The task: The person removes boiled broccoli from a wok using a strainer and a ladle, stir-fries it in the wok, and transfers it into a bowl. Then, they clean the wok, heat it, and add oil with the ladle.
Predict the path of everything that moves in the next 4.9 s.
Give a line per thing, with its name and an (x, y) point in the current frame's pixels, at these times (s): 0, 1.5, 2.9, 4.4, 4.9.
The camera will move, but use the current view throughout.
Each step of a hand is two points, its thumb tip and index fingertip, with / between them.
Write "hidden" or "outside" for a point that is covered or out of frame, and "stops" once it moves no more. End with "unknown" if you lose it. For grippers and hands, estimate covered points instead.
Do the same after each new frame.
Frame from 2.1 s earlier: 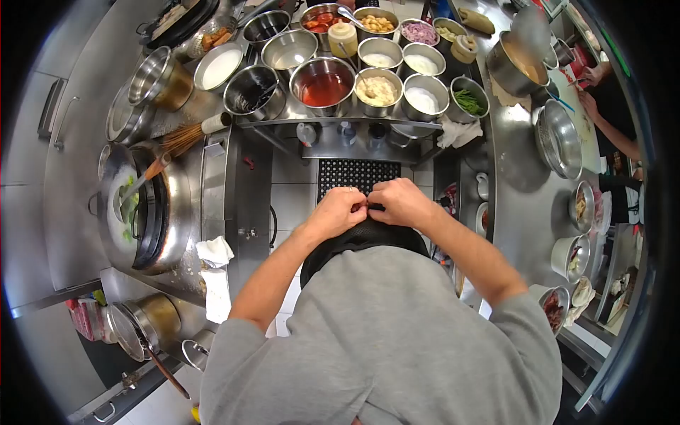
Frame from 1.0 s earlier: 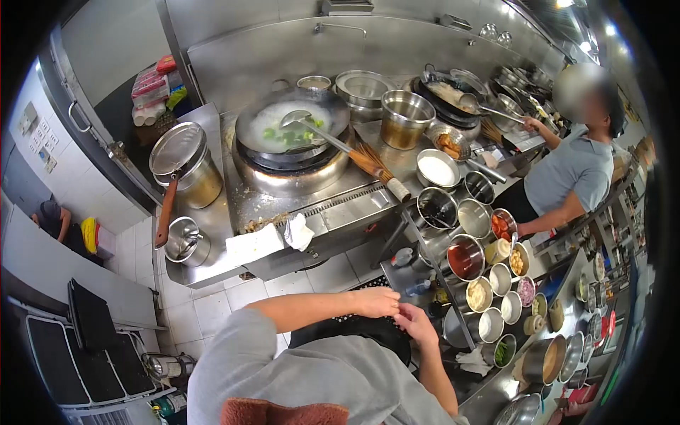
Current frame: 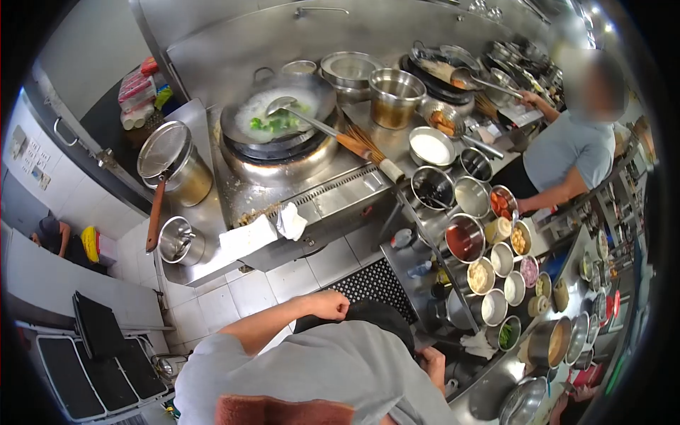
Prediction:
long steel ladle with wooden handle: (319, 125) (319, 125) (323, 106) (348, 110) (319, 100)
mesh strainer with wooden handle: (164, 151) (164, 151) (166, 140) (212, 92) (248, 106)
left hand: (343, 317)/(341, 316) (383, 335)/(380, 333) (171, 197)/(176, 196) (215, 172)/(210, 165) (269, 139)/(264, 139)
right hand: (422, 358)/(418, 351) (402, 404)/(401, 410) (344, 126)/(338, 111) (385, 131)/(370, 110) (327, 111)/(326, 98)

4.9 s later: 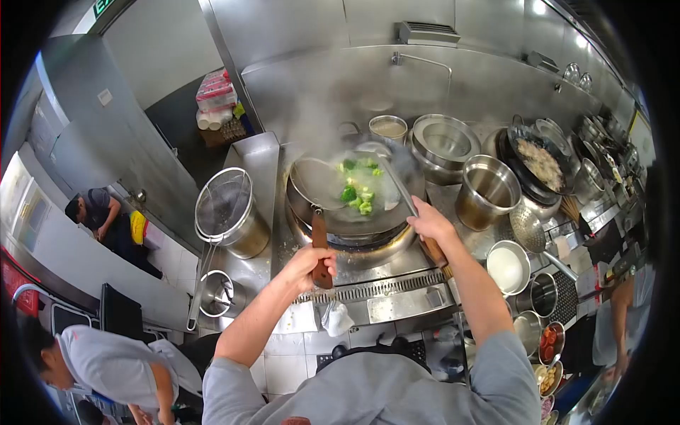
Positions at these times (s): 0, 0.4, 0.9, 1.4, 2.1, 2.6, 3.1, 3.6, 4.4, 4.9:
long steel ladle with wooden handle: (404, 194) (396, 213) (389, 186) (406, 217) (420, 233) (413, 228) (423, 209) (382, 250) (394, 235) (422, 219)
mesh strainer with wooden handle: (319, 186) (343, 190) (315, 178) (360, 191) (366, 191) (366, 191) (349, 186) (335, 203) (359, 196) (314, 191)
steel sieve with wire handle: (224, 203) (224, 203) (224, 203) (224, 203) (232, 143) (493, 173) stops
broccoli florets: (359, 185) (367, 194) (343, 193) (373, 199) (372, 202) (372, 202) (372, 202) (357, 213) (368, 197) (323, 185)
left hand: (333, 253)/(328, 248) (327, 245)/(330, 247) (289, 253)/(287, 247) (318, 252)/(324, 255) (210, 246)/(210, 251) (515, 239)/(515, 247) (300, 258)/(291, 247) (295, 263)/(293, 262) (311, 249)/(316, 252) (276, 331)/(281, 313)
right hand: (410, 220)/(412, 198) (401, 247)/(398, 231) (403, 209)/(399, 190) (409, 254)/(409, 229) (421, 270)/(425, 248) (411, 270)/(423, 247) (425, 236)/(427, 214) (373, 287)/(375, 273) (389, 279)/(394, 256) (419, 284)/(432, 252)

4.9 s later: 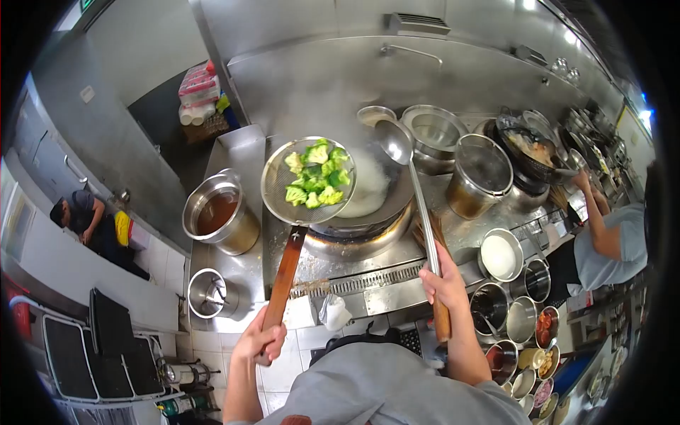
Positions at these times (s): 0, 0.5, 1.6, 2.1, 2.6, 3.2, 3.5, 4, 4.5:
long steel ladle with wooden handle: (422, 207) (404, 227) (421, 252) (435, 259) (416, 253) (416, 232) (423, 244) (237, 230) (240, 215)
mesh strainer with wooden handle: (308, 182) (286, 269) (280, 264) stops
large black wok: (351, 178) (351, 178) (342, 178) (366, 187) (343, 183) (322, 157) (358, 177) (351, 177) (343, 171)
crumpled white cloth: (334, 311) (334, 311) (315, 231) (304, 228) (295, 225) (310, 247) (325, 243) (354, 236) hidden
broccoli florets: (317, 175) (294, 265) (285, 262) stops
left hand: (279, 330)/(281, 310) (276, 383)/(276, 374) (308, 221)/(325, 220) (386, 237)/(387, 236) (313, 228)/(308, 225) (321, 248)/(302, 236) (329, 260)/(317, 250) (359, 239)/(358, 236) (367, 287)/(373, 278)
right hand: (421, 272)/(432, 240) (406, 277)/(417, 250) (414, 287)/(425, 267) (413, 306)/(423, 293) (411, 282)/(425, 261) (416, 279)/(421, 261) (419, 288)/(434, 266) (250, 256)/(251, 249) (252, 232)/(255, 233)

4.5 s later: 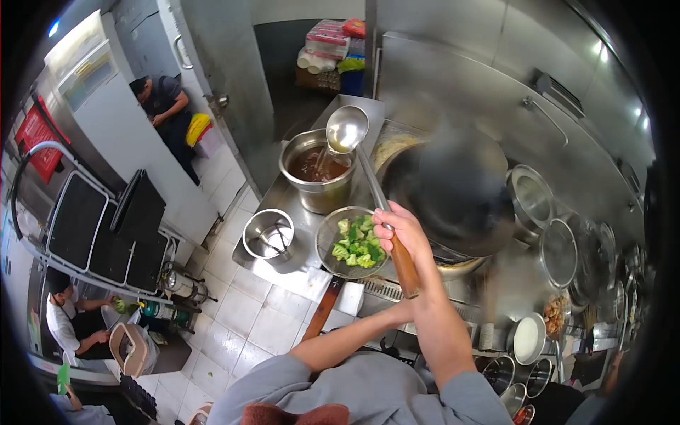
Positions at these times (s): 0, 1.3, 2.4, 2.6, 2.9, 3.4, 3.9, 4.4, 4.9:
long steel ladle with wooden handle: (374, 186) outside outside (525, 388) (498, 295) (517, 365) (527, 395) stops
crumpled white cloth: hidden (449, 324) (448, 358) (460, 281) (460, 273) (445, 329) (467, 389) (463, 391) (426, 391)
left hand: (436, 309)/(440, 303) (449, 321)/(451, 303) (440, 364)/(456, 332) (459, 291)/(460, 258) (454, 281)/(454, 262) (447, 333)/(448, 317) (472, 371)/(479, 383) (463, 370)/(472, 386) (425, 370)/(437, 383)
right hand: (378, 209)/(379, 211) outside outside outside/(515, 411) (491, 327)/(493, 311) (482, 422)/(503, 399) (506, 423)/(518, 412) outside/(521, 415) outside/(523, 411)

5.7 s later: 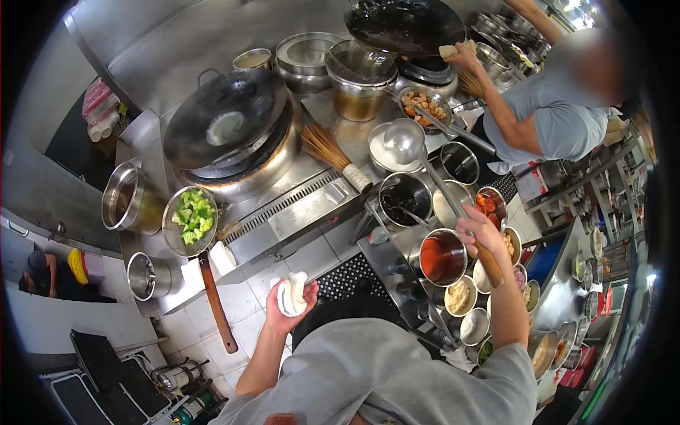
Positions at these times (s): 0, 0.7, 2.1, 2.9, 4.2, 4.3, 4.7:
long steel ladle with wooden handle: (442, 189) (448, 191) (222, 134) (229, 141) (232, 134) (233, 139) (246, 129)
mesh strainer with wooden handle: (191, 221) (191, 221) (191, 221) (187, 223) (175, 218) (172, 218) (154, 193)
crumpled white cloth: (292, 294) (307, 305) (182, 322) (198, 318) (198, 321) (198, 326) (190, 312)
broccoli florets: (194, 216) (194, 216) (194, 216) (190, 216) (178, 210) (175, 209) (158, 183)
left hand: (280, 279)/(302, 275) (293, 290)/(317, 286) (166, 313)/(184, 300) (182, 314)/(196, 302) (199, 321)/(205, 310) (196, 326)/(202, 313) (190, 311)/(201, 294)
right hand: (463, 221)/(456, 206) (464, 223)/(457, 207) (233, 140)/(238, 141) (242, 157)/(237, 146) (243, 152)/(244, 144) (251, 156)/(248, 152) (266, 143)/(264, 139)

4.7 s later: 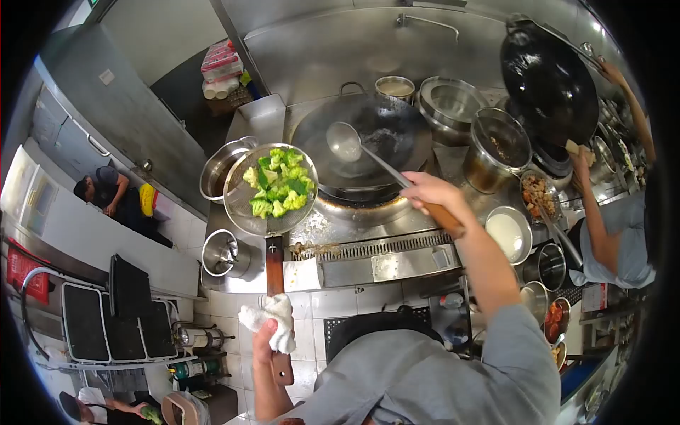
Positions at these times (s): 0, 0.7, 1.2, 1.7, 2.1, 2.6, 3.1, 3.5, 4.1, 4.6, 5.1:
long steel ladle with wooden handle: (391, 171) (397, 158) (386, 172) (401, 155) (398, 165) (422, 170) (376, 169) (417, 208) (403, 177) (418, 195) (408, 205)
mesh strainer with wooden handle: (271, 189) (288, 154) (300, 143) (278, 132) (267, 212) (286, 212) (294, 226) stops
crumpled white cloth: (270, 321) (276, 270) (294, 250) (290, 247) (295, 309) (317, 301) (276, 311) (338, 200) (366, 200) (357, 198) (347, 188)
broccoli florets: (279, 183) (295, 147) (304, 141) (343, 150) (343, 150) (343, 150) (341, 151) (339, 148) (362, 138) (367, 145) (358, 157)
left hand: (272, 323)/(285, 307) (281, 273)/(284, 259) (302, 249)/(300, 241) (299, 251)/(284, 241) (305, 312)/(293, 309) (326, 300)/(315, 297) (277, 302)/(261, 286) (329, 184)/(350, 191) (365, 191)/(368, 191) (357, 188)/(360, 190) (347, 181)/(355, 180)
right hand: (407, 195)/(403, 187) (405, 185)/(406, 166) (402, 198)/(402, 177) (407, 184)/(413, 165) (423, 205)/(417, 172) (444, 210)/(437, 179) (400, 195)/(387, 167) (450, 254)/(438, 206) (424, 217)/(418, 185) (440, 224)/(429, 193) (417, 260)/(426, 230)

